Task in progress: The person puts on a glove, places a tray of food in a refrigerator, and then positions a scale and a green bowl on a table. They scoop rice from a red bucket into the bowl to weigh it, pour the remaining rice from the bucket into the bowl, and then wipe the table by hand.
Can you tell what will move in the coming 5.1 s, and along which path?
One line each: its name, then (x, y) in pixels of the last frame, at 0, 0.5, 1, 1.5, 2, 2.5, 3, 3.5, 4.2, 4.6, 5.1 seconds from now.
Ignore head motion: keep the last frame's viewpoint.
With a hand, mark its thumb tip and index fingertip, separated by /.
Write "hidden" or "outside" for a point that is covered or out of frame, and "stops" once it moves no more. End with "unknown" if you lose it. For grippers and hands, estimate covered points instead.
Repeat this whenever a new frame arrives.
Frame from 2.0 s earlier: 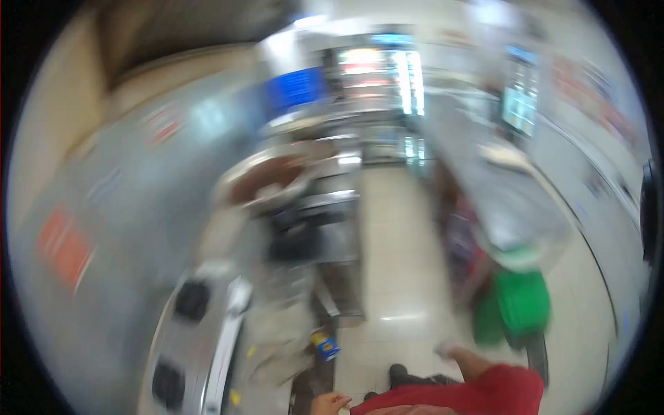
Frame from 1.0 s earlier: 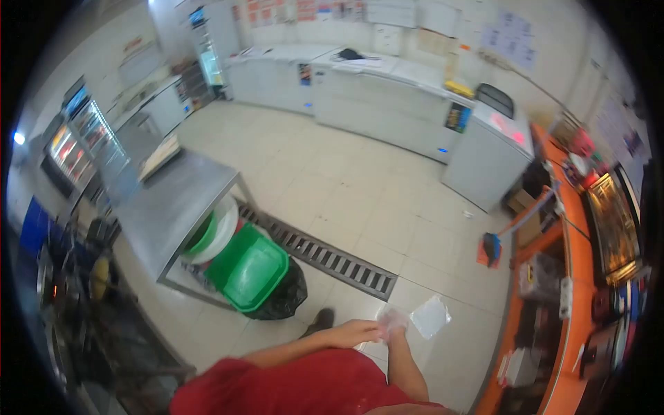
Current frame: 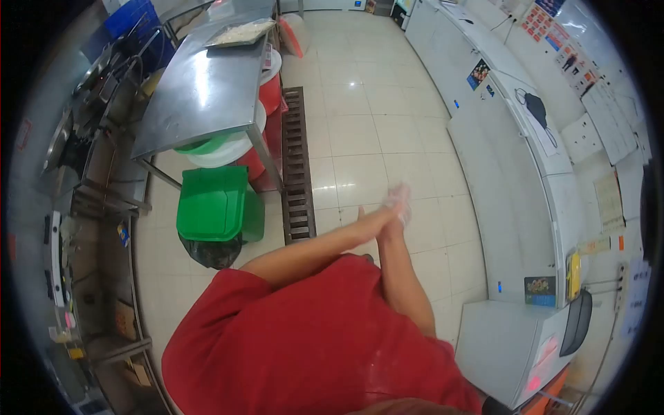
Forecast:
clear plastic glove: (398, 202) (380, 112) (298, 94) (335, 256) (240, 270) (215, 258) (207, 216) hidden hidden hidden hidden
green trash bin lid: (212, 204) (212, 204) (212, 204) (212, 204) (212, 204) (206, 204) (192, 180) (204, 204) (204, 204) (204, 204) hidden
left hand: (393, 203)/(395, 200) (371, 105)/(376, 109) (294, 97)/(293, 97) (330, 259)/(331, 260) (235, 270)/(242, 269) (215, 250)/(222, 252) (212, 210)/(210, 214) (260, 295)/(259, 297) (287, 108)/(292, 113) (238, 46)/(238, 50) (253, 32)/(248, 36)
right hand: (403, 189)/(403, 185) (377, 108)/(367, 105) (390, 82)/(385, 90) (309, 134)/(304, 140) (232, 245)/(227, 246) (217, 236)/(211, 238) (199, 204)/(193, 200) (234, 193)/(236, 191) (370, 133)/(374, 133) (349, 77)/(350, 78) (372, 79)/(373, 82)

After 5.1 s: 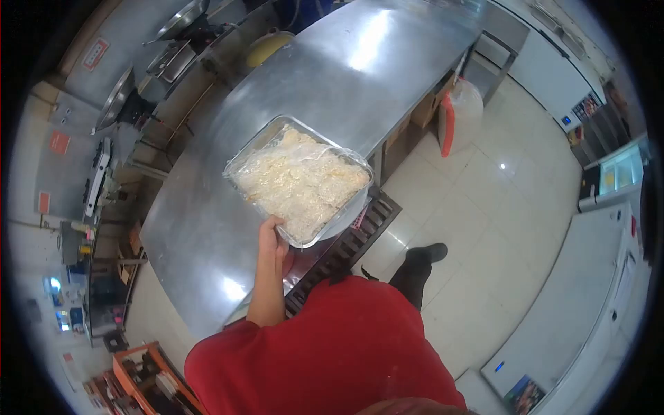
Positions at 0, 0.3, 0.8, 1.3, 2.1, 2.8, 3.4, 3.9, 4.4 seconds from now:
plastic-wrapped metal tray of food: (299, 181) (359, 137) (509, 81) (584, 106) (603, 93) (618, 114) (629, 141) (633, 159) hidden
left hand: (282, 217)/(285, 203) (363, 176)/(351, 160) (516, 92)/(503, 81) (580, 92)/(579, 93) (601, 81)/(601, 86) (615, 98)/(616, 104) (625, 132)/(625, 137) (633, 160)/(631, 162) (598, 135)/(595, 135)
right hand: (413, 344)/(413, 343) (493, 279)/(493, 278) (570, 186)/(568, 188) (553, 236)/(550, 240) unknown

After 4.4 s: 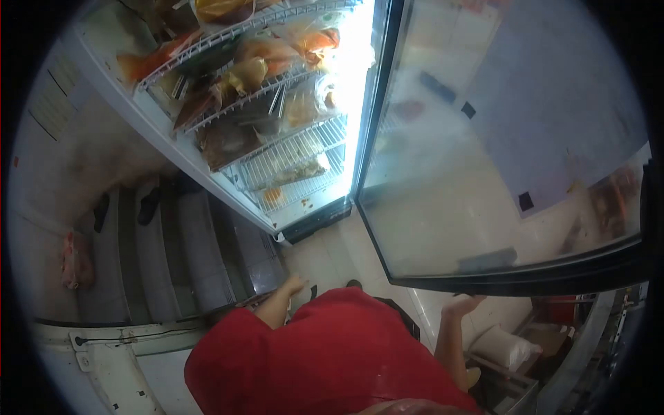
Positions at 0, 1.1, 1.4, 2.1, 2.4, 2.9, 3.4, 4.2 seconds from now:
glass refrigerator door: (498, 156) (289, 145) stops
left hand: (307, 272)/(304, 274) (264, 341)/(261, 334) (297, 342)/(289, 338) (394, 326)/(391, 314) (431, 325)/(429, 314) (529, 370)/(537, 364) (577, 303)/(574, 314) (460, 361)/(444, 363)
right hand: (485, 287)/(482, 272) (308, 347)/(312, 336) (399, 347)/(403, 338) outside outside (553, 375)/(547, 361) (474, 371)/(467, 375) outside/(380, 413)

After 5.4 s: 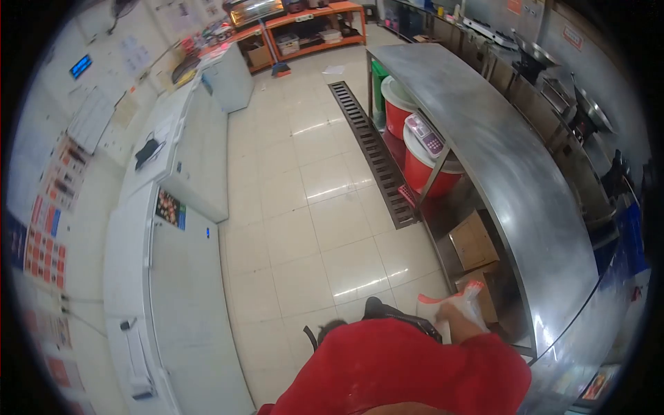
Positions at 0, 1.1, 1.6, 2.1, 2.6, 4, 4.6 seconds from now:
pink and white digital scale: (425, 135) hidden hidden (344, 77) (389, 61) (465, 86) (465, 86)
left hand: (314, 356)/(314, 361) (403, 109)/(404, 111) (420, 119)/(420, 123) (324, 72)/(328, 78) (368, 47)/(373, 51) (385, 82)/(389, 85) (392, 83)/(395, 88)
right hand: (435, 316)/(438, 311) (430, 161)/(434, 165) (439, 140)/(443, 147) (366, 91)/(372, 98) (416, 67)/(420, 74) (405, 123)/(404, 130) (353, 145)/(351, 151)

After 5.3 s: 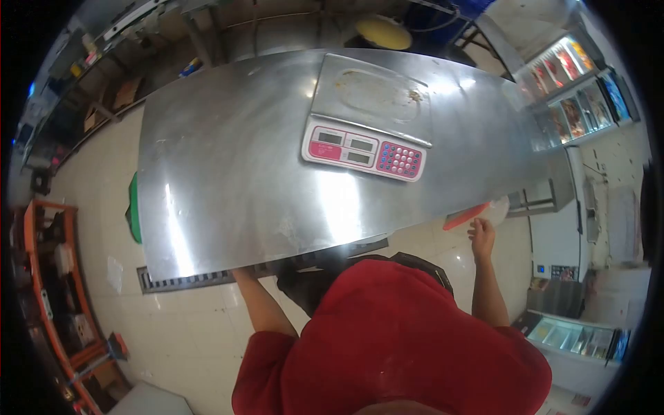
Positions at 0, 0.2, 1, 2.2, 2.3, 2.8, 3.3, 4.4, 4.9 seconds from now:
pink and white digital scale: (368, 117) (368, 117) (372, 122) (357, 233) (360, 233) (363, 228) (362, 173) (357, 165) (355, 166)
green plastic bowl: hidden (238, 278) (150, 380) (359, 142) (360, 142) (364, 105) stops
left hand: (225, 240)/(229, 234) (241, 285)/(242, 278) (218, 406)/(209, 396) (339, 192)/(339, 186) (330, 194)/(332, 188) (326, 242)/(321, 224) (306, 197)/(300, 180) (293, 256)/(287, 245) (313, 330)/(307, 335)
right hand: (475, 218)/(473, 218) (460, 186)/(456, 184) (423, 121)/(416, 119) (441, 175)/(428, 174) (436, 173)/(425, 172) (423, 189)/(417, 177) (413, 171)/(411, 165) (413, 172)/(413, 165) (386, 255)/(384, 248)

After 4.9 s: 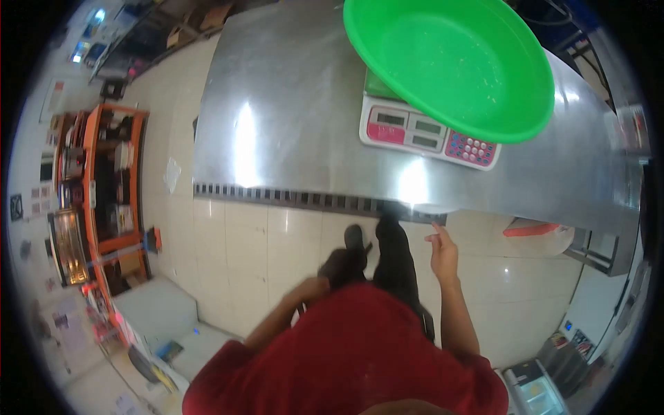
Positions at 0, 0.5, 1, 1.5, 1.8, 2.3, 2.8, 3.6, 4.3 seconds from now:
round white bucket lid: (418, 171) (418, 171) (418, 171) (418, 171) (418, 171) (418, 171) (418, 171) (424, 166) (312, 163)
left hand: (331, 280)/(324, 282) (335, 231)/(328, 223) (331, 184)/(328, 175) (320, 176)/(322, 171) (319, 178)/(321, 169) (295, 164)/(301, 155) (315, 179)/(310, 170) (312, 182)/(309, 173) (313, 188)/(309, 183)
right hand: (431, 234)/(433, 226) (411, 199)/(422, 189) (411, 198)/(424, 189) unknown

